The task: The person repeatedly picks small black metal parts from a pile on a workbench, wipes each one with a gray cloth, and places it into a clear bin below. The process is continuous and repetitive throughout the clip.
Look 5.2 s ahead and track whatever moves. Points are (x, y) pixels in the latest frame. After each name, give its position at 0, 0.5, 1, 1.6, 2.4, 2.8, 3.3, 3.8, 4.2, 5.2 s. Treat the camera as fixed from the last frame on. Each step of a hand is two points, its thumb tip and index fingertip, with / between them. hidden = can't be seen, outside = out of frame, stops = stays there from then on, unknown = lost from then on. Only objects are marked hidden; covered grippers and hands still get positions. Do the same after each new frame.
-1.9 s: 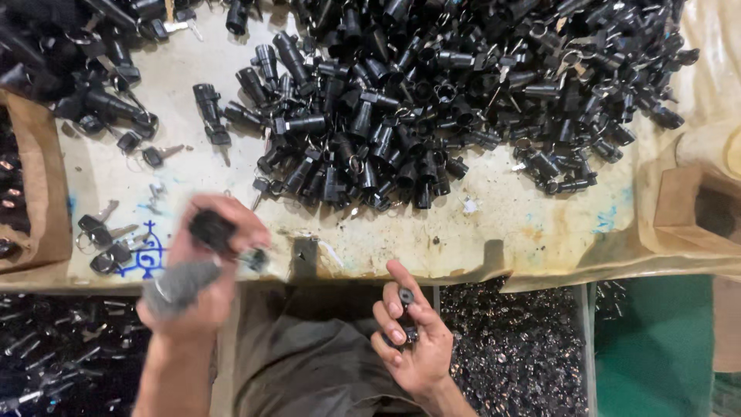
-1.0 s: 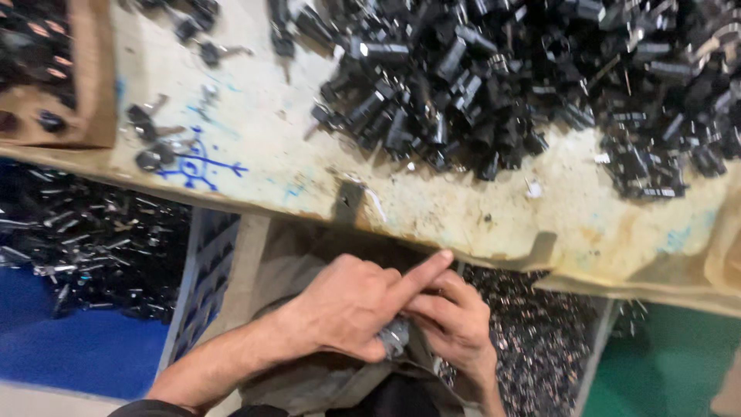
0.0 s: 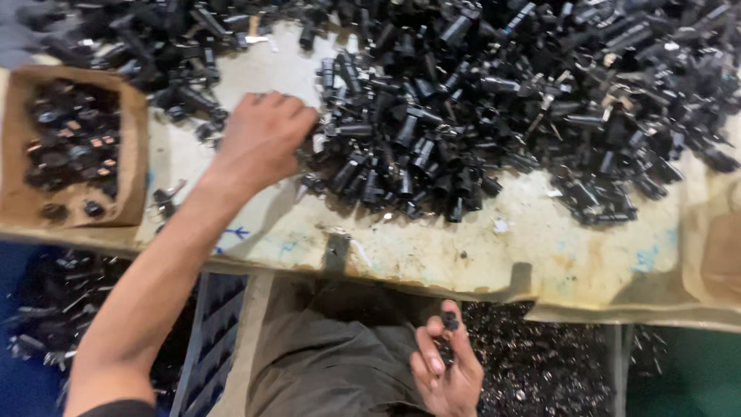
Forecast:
black lock barrel with keys: (281, 147) (295, 199) (313, 269) (364, 320) (351, 322) (386, 347) hidden hidden hidden hidden
black lock barrel with keys: (286, 124) (268, 127) (285, 143) hidden hidden hidden hidden (267, 166) (314, 280) hidden
handful of small black switch inserts: (448, 324) (437, 323) (423, 334) (396, 326) (427, 339) (425, 342) (423, 346) (424, 339) (414, 345) hidden
left hand: (286, 146)/(311, 117) (257, 171)/(284, 133) (342, 289)/(324, 261) (376, 325)/(372, 289) (368, 337)/(367, 276) (384, 389)/(410, 289) (252, 351)/(234, 278) (240, 162)/(258, 138) (325, 322)/(318, 285) (313, 366)/(335, 307)
right hand: (458, 325)/(446, 300) (452, 319)/(439, 302) (445, 340)/(439, 323) (428, 322)/(422, 305) (446, 341)/(433, 315) (397, 362)/(404, 349) (415, 327)/(416, 308) (439, 337)/(420, 308) (437, 346)/(431, 336) (327, 371)/(326, 356)

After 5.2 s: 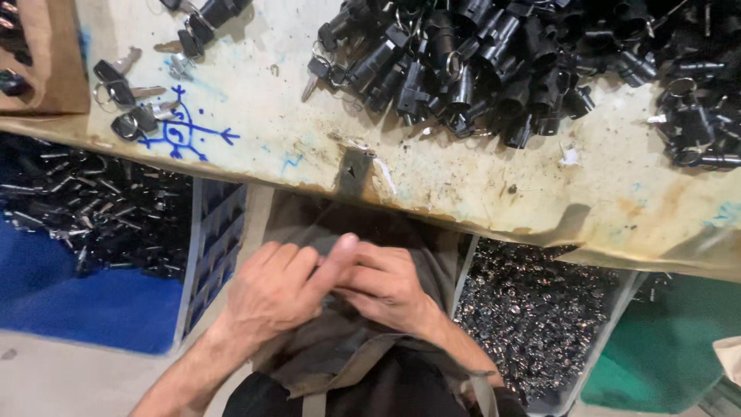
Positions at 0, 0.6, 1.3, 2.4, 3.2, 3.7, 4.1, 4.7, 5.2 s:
black lock barrel with keys: (220, 10) (220, 10) (382, 278) hidden hidden hidden hidden hidden hidden
black lock barrel with keys: hidden hidden hidden hidden (528, 106) (452, 219) (419, 256) (409, 257) (415, 283)
handful of small black switch inserts: hidden (413, 259) (447, 298) hidden hidden hidden hidden hidden hidden
handful of small black switch inserts: hidden hidden hidden hidden (555, 318) (555, 313) (525, 296) (471, 291) (483, 313)
left hand: (318, 282)/(347, 230) (211, 92)/(171, 31) (403, 288)/(403, 240) (402, 217)/(413, 137) (543, 122)/(547, 91) (450, 246)/(480, 224) (435, 276)/(438, 244) (434, 278)/(429, 258) (424, 300)/(444, 247)
right hand: (334, 290)/(334, 278) (436, 249)/(398, 236) (455, 305)/(461, 286) (493, 244)/(538, 238) (584, 309)/(583, 292) (594, 310)/(587, 295) (551, 299)/(546, 276) (451, 278)/(459, 267) (454, 295)/(460, 284)

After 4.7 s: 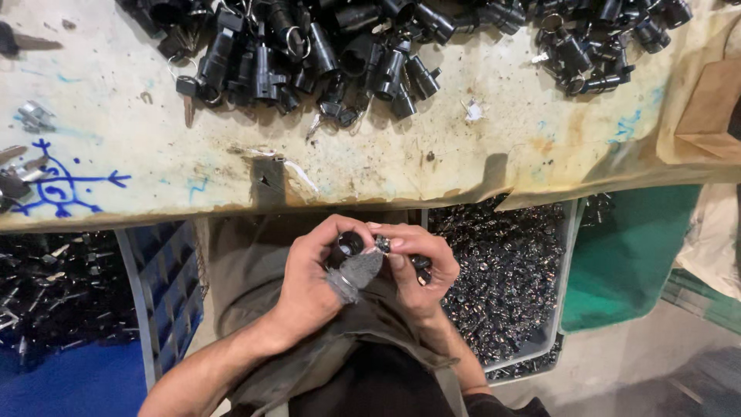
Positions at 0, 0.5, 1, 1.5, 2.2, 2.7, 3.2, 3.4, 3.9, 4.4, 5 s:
black lock barrel with keys: (347, 247) (359, 270) hidden hidden hidden hidden hidden hidden hidden hidden hidden
black lock barrel with keys: hidden hidden hidden hidden (211, 7) (351, 267) hidden hidden hidden hidden hidden
black lock barrel with keys: hidden hidden hidden hidden hidden hidden hidden hidden hidden (223, 41) (348, 273)
handful of small black switch inserts: (415, 262) (427, 280) (408, 258) (391, 239) (397, 236) (414, 234) (433, 231) (441, 230) (387, 231) (411, 253) (390, 251)
left hand: (377, 260)/(368, 243) (374, 284)/(376, 228) (353, 333)/(392, 231) (134, 289)/(73, 216) (223, 33)/outside (365, 269)/(380, 198) (358, 264)/(399, 207) (326, 272)/(333, 213) (2, 295)/outside (210, 39)/(238, 3) (359, 295)/(369, 201)
right hand: (393, 255)/(398, 243) (395, 271)/(401, 258) (368, 294)/(374, 288) (407, 231)/(376, 210) (418, 227)/(406, 209) (363, 276)/(369, 268) (363, 281)/(365, 276) (432, 223)/(427, 194) (393, 212)/(375, 193) (427, 233)/(391, 223) (363, 275)/(369, 266)

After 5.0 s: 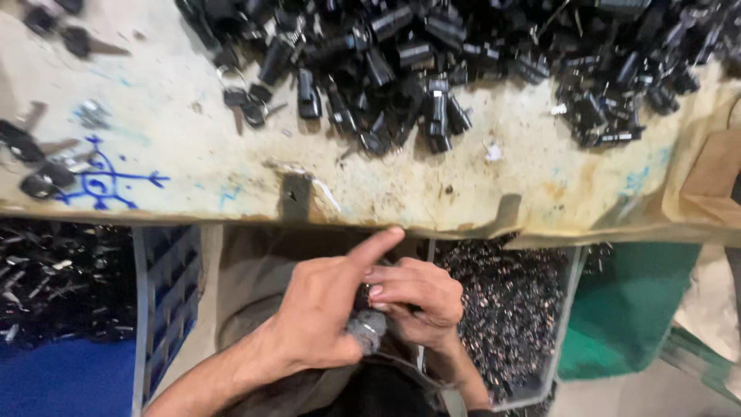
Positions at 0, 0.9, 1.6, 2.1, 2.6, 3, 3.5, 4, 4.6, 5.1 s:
black lock barrel with keys: hidden hidden (291, 265) (358, 302) (301, 290) hidden hidden hidden hidden hidden
black lock barrel with keys: (276, 60) (276, 60) (276, 60) (276, 60) (276, 60) (276, 60) (216, 52) (335, 298) (348, 287) hidden
handful of small black switch inserts: (402, 278) (372, 272) (393, 275) (390, 275) (386, 274) (384, 273) (386, 280) (403, 273) (392, 292) hidden
left hand: (368, 319)/(391, 228) (153, 103)/(187, 30) (328, 287)/(316, 244) (348, 330)/(390, 228) (271, 313)/(294, 228) (199, 169)/(158, 91) (220, 70)/(207, 46) (371, 286)/(358, 261) (365, 307)/(363, 224) (365, 350)/(400, 243)
right hand: (375, 300)/(382, 292) (390, 264)/(366, 256) (413, 274)/(405, 254) (364, 300)/(370, 290) (353, 306)/(345, 292) (399, 243)/(368, 249) (412, 264)/(378, 248) (426, 272)/(412, 258) (399, 295)/(401, 279) (368, 321)/(376, 312)

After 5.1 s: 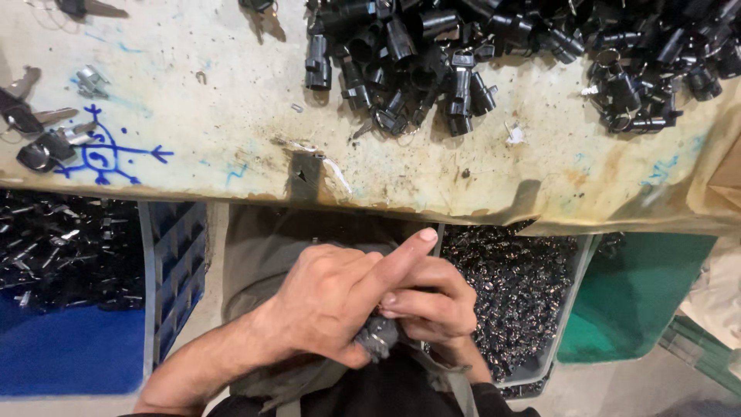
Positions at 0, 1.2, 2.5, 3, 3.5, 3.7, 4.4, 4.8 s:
black lock barrel with keys: hidden (258, 67) (370, 294) hidden hidden hidden hidden hidden
black lock barrel with keys: hidden hidden hidden hidden hidden (358, 84) (254, 140) (388, 277)
handful of small black switch inserts: hidden (397, 252) hidden hidden (413, 245) (430, 252) (411, 248) (425, 286)
left hand: (374, 331)/(415, 227) (297, 96)/(297, 61) (352, 321)/(410, 216) (286, 323)/(313, 223) (329, 113)/(360, 77) (332, 91)/(359, 66) (343, 125)/(312, 82) (399, 282)/(413, 222)
right hand: (377, 303)/(387, 295) (417, 246)/(394, 240) (378, 305)/(381, 290) (336, 290)/(334, 270) (437, 245)/(399, 218) (452, 249)/(421, 223) (434, 253)/(433, 229) (435, 294)/(449, 284)

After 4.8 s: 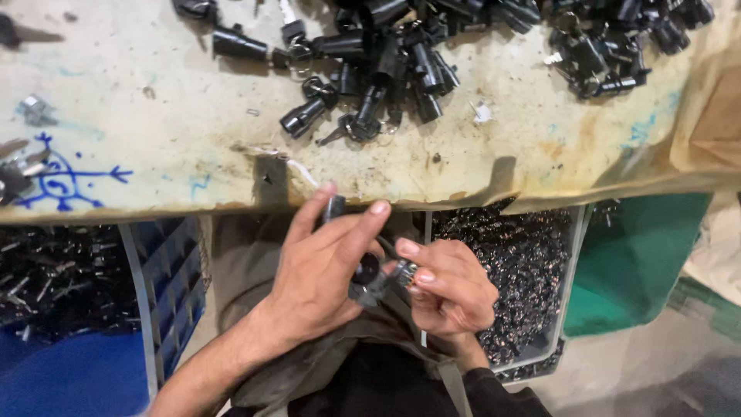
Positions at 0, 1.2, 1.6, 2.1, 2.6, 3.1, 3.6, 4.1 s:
black lock barrel with keys: (303, 118) (303, 118) (302, 121) (361, 237) (370, 280) (357, 276) hidden hidden
handful of small black switch inserts: hidden hidden (458, 242) (532, 263) (467, 264) (381, 264) (378, 265) (374, 265)
left hand: (381, 273)/(381, 210) (166, 276)/(95, 220) (305, 148)/(308, 105) (394, 252)/(383, 226) (390, 285)/(383, 265) (349, 294)/(360, 257) (340, 336)/(384, 239) (162, 191)/(132, 135)
right hand: (415, 280)/(428, 268) (492, 219)/(505, 214) (450, 220)/(470, 214) (563, 244)/(556, 239) (494, 246)/(488, 224) (391, 265)/(392, 256) (365, 304)/(358, 291) (391, 239)/(359, 232)

